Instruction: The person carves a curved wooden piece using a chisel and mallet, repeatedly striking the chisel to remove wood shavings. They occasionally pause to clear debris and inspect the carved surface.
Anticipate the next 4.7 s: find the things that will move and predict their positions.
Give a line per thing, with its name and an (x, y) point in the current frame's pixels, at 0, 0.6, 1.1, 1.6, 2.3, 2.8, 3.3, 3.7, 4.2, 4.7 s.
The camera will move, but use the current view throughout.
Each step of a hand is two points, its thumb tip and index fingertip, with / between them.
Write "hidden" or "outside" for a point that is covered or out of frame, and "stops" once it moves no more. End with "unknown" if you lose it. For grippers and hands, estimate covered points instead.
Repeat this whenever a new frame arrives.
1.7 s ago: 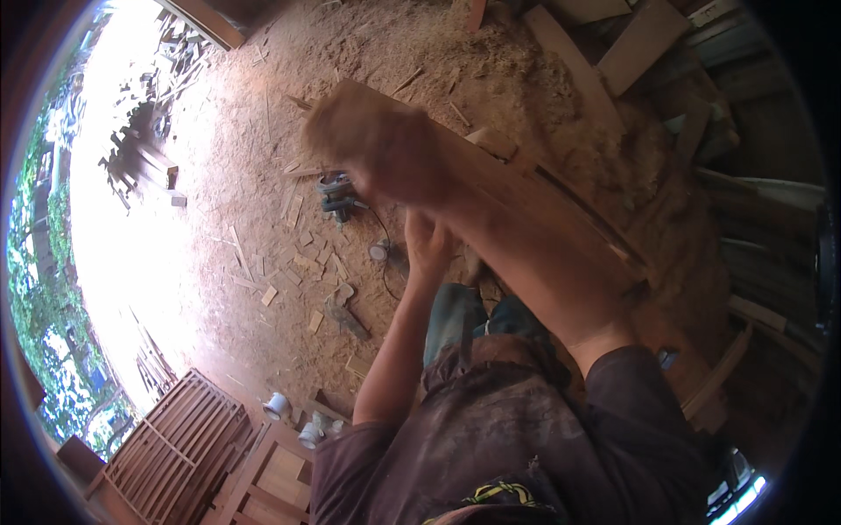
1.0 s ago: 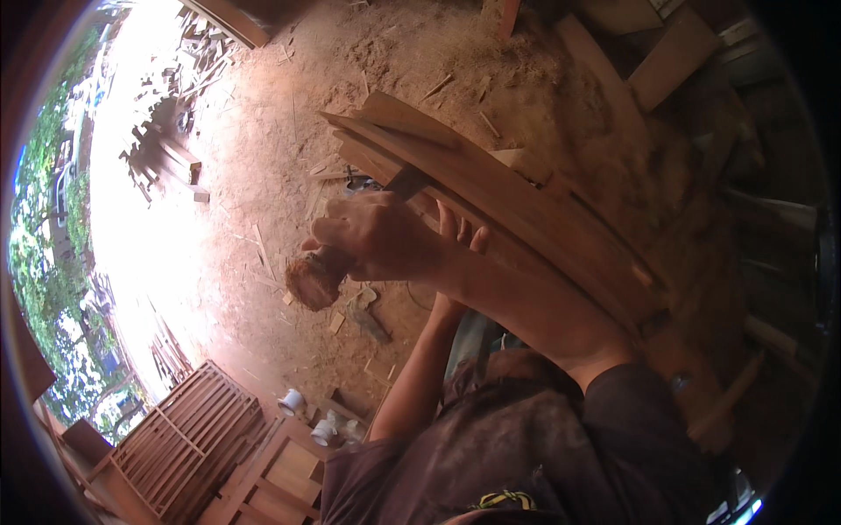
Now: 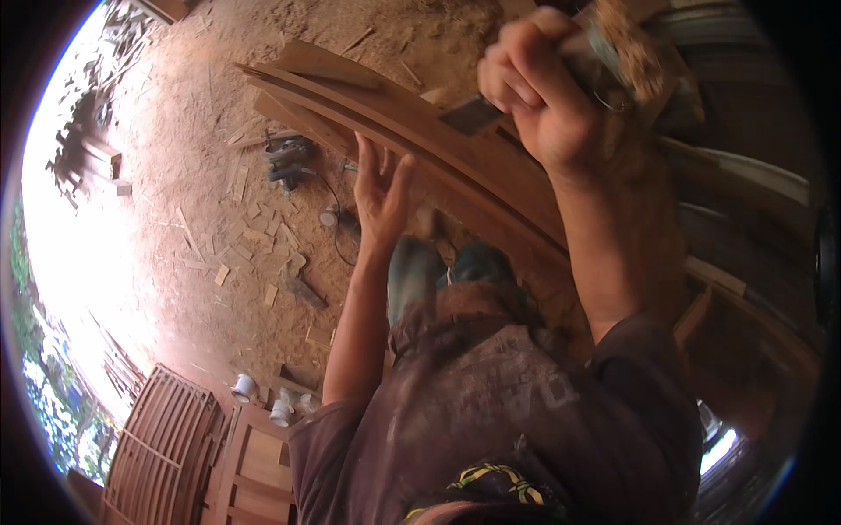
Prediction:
wide chisel with frayed wooden handle: (541, 76) (607, 256) (527, 305) (644, 323) (622, 317) (550, 329) (631, 308) (639, 311) (662, 323) (558, 322)
left hand: (411, 159)/(360, 122) (399, 150)/(357, 118) (389, 145)/(355, 113) (385, 146)/(346, 112) (394, 141)/(354, 114) (386, 146)/(350, 119) (377, 143)/(345, 119) (375, 137)/(335, 114) (495, 223)/(512, 177) (494, 220)/(502, 187)
right hand: (520, 47)/(497, 62) (581, 263)/(572, 248) (484, 319)/(518, 310) (638, 333)/(623, 312) (578, 328)/(589, 314) (504, 344)/(535, 330) (615, 324)/(609, 310) (628, 315)/(629, 307) (673, 311)/(653, 312) (532, 321)/(546, 311)

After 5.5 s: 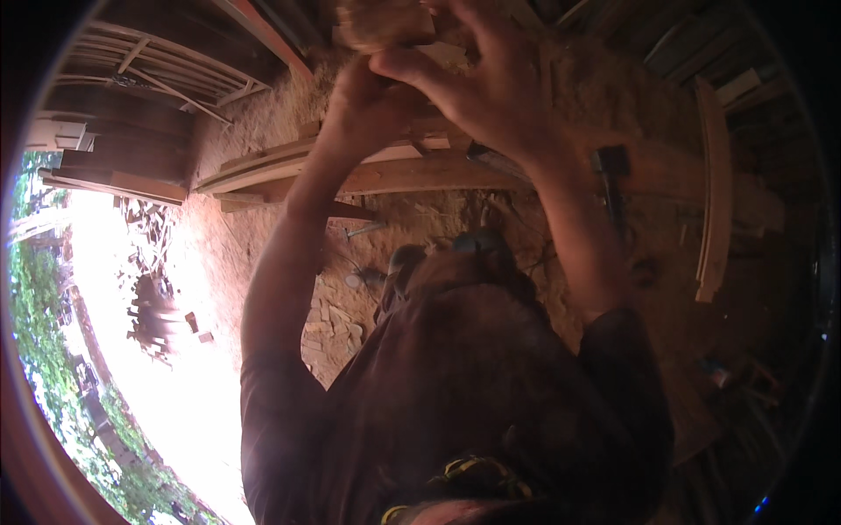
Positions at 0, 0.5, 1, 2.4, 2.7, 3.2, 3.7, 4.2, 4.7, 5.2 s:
wide chisel with frayed wooden handle: (388, 59) (446, 91) (495, 137) (494, 118) (551, 97) (566, 161) (556, 165) (544, 172) (547, 157) (508, 131)
left hand: (423, 77)/(426, 47) (473, 99)/(460, 68) (555, 141)/(543, 113) (543, 116)/(532, 93) (435, 145)/(431, 124) (416, 143)/(421, 137) (406, 148)/(414, 138) (402, 148)/(393, 151) (404, 148)/(393, 151) (330, 164)/(322, 161)
right hand: (402, 53)/outside (476, 135)/(475, 89) (530, 141)/(515, 98) (539, 110)/(544, 93) (588, 103)/(599, 101) (587, 182)/(598, 176) (578, 199)/(589, 178) (564, 206)/(573, 186) (552, 182)/(546, 178) (532, 158)/(524, 134)

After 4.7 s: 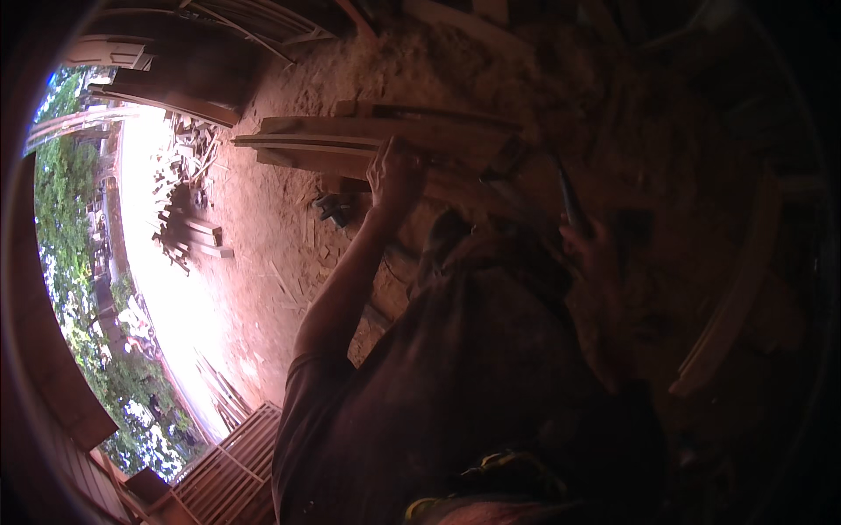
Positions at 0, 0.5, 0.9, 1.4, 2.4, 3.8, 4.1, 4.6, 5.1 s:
wide chisel with frayed wooden handle: (569, 199) (526, 169) (468, 173) (450, 158) (456, 140) (432, 173) (430, 188) (416, 168) (408, 158)
left hand: (425, 153)/(414, 153) (351, 153)/(346, 148) (351, 185)/(344, 173) (360, 167)/(348, 152) (354, 162)/(347, 150) (374, 165)/(357, 133) (377, 162)/(360, 133) stops
right hand: (562, 228)/(562, 219) (540, 204)/(542, 176) (480, 188)/(466, 154) (466, 172)/(449, 142) (466, 170)/(466, 137) (450, 206)/(437, 167) (439, 229)/(435, 189) (421, 176)/(429, 155) (410, 158)/(422, 148)

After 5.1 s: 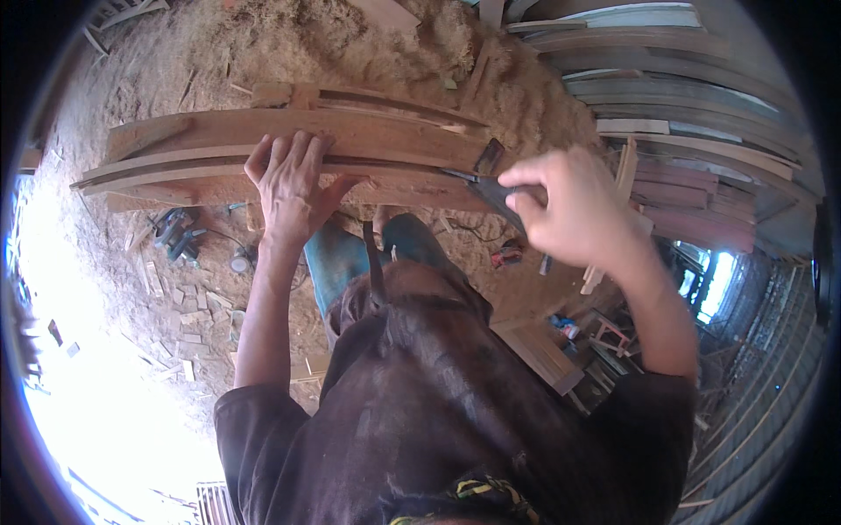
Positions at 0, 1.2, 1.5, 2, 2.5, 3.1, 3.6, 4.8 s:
wide chisel with frayed wooden handle: (497, 193) (448, 159) (464, 196) (434, 201) (385, 204) (354, 172) (342, 177) (474, 197)
left hand: (354, 178)/(324, 138) (353, 177)/(329, 138) (309, 167)/(261, 123) (279, 174)/(224, 139) (280, 173)/(227, 139) (280, 173)/(226, 140) (276, 174)/(225, 141) (248, 176)/(201, 154)
right hand: (520, 199)/(509, 181) (463, 143)/(480, 151) (490, 274)/(477, 210) (482, 261)/(482, 204) (420, 254)/(413, 205) (381, 196)/(370, 138) (364, 201)/(365, 156) (516, 222)/(506, 191)

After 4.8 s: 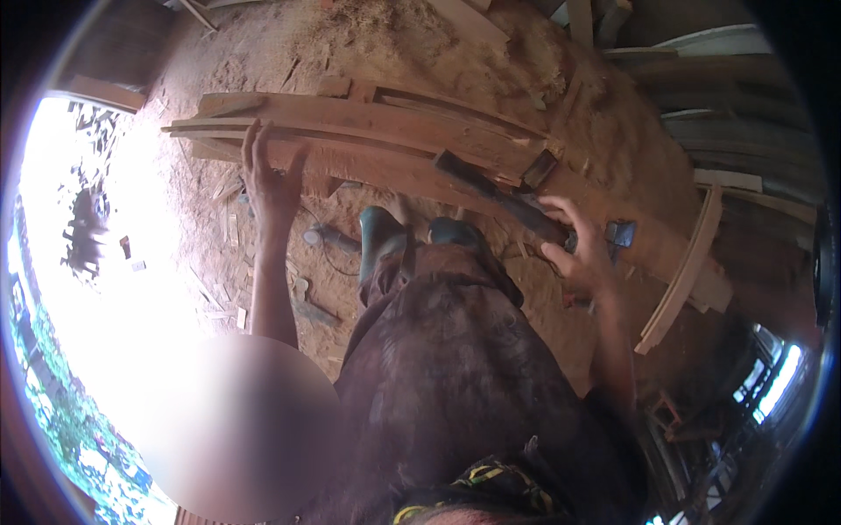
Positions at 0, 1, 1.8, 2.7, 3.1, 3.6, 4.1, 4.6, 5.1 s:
wide chisel with frayed wooden handle: (510, 203) (447, 163) (575, 179) (696, 230) (699, 227) (617, 195) (608, 199) (611, 176) (624, 184)
curved grooved wooden piece: (335, 139) (335, 139) (328, 137) (390, 71) (439, 138) (458, 155) (452, 159) (458, 146) (444, 139)
left hand: (305, 148)/(269, 123) (355, 239)/(325, 226) (377, 165)/(373, 130) (219, 106)/(266, 43) (392, 149)/(427, 145) (418, 142)/(425, 161) (388, 171)/(409, 176) (383, 195)/(339, 161) (472, 172)/(479, 150)
right hand: (551, 239)/(545, 204) (484, 185)/(475, 168) (539, 217)/(547, 220) (649, 227)/(655, 208) (656, 225)/(664, 211) (597, 226)/(604, 210) (589, 234)/(595, 219) (601, 220)/(600, 210) (619, 214)/(614, 213)

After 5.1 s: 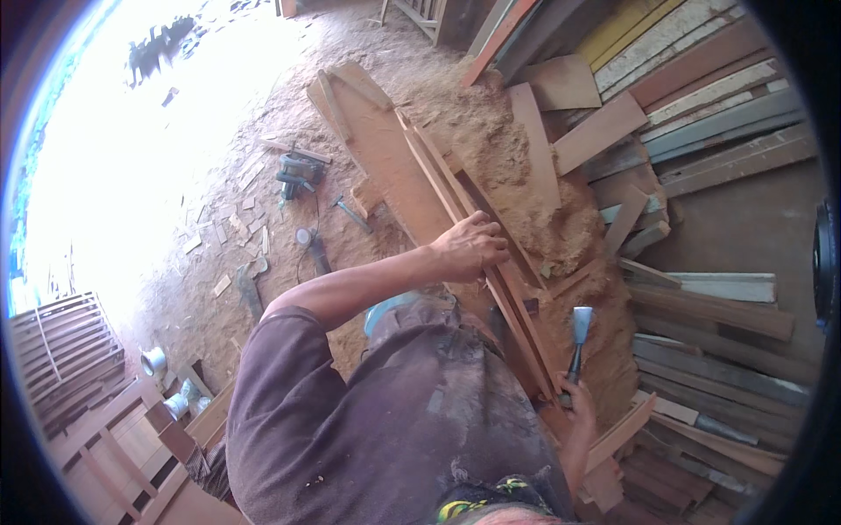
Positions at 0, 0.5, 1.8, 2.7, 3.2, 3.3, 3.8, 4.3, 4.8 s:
wide chisel with frayed wooden handle: (577, 354) (560, 324) (495, 345) (557, 263) (566, 281) (566, 281) (558, 275) (563, 285) (569, 303)
curved grooved wooden piece: (476, 236) (436, 211) (423, 177) stops
hatchet-shaped metal mallet: (543, 404) (543, 404) (543, 404) (573, 443) (572, 456) (574, 455) (639, 495) (648, 392) (619, 354)
left hand: (478, 272)/(494, 260) (411, 205)/(427, 183) (493, 377)/(513, 368) (581, 298)/(584, 282) (584, 323)/(584, 304) (586, 323)/(584, 306) (579, 308)/(573, 298) (573, 316)/(573, 305) (572, 329)/(576, 314)
right hand: (560, 375)/(555, 374) (542, 339)/(530, 333) (515, 407)/(527, 398) (559, 417)/(557, 419) (564, 422)/(562, 425) (565, 420)/(562, 424) (641, 430)/(628, 434) (624, 366)/(624, 374) (583, 358)/(589, 373)

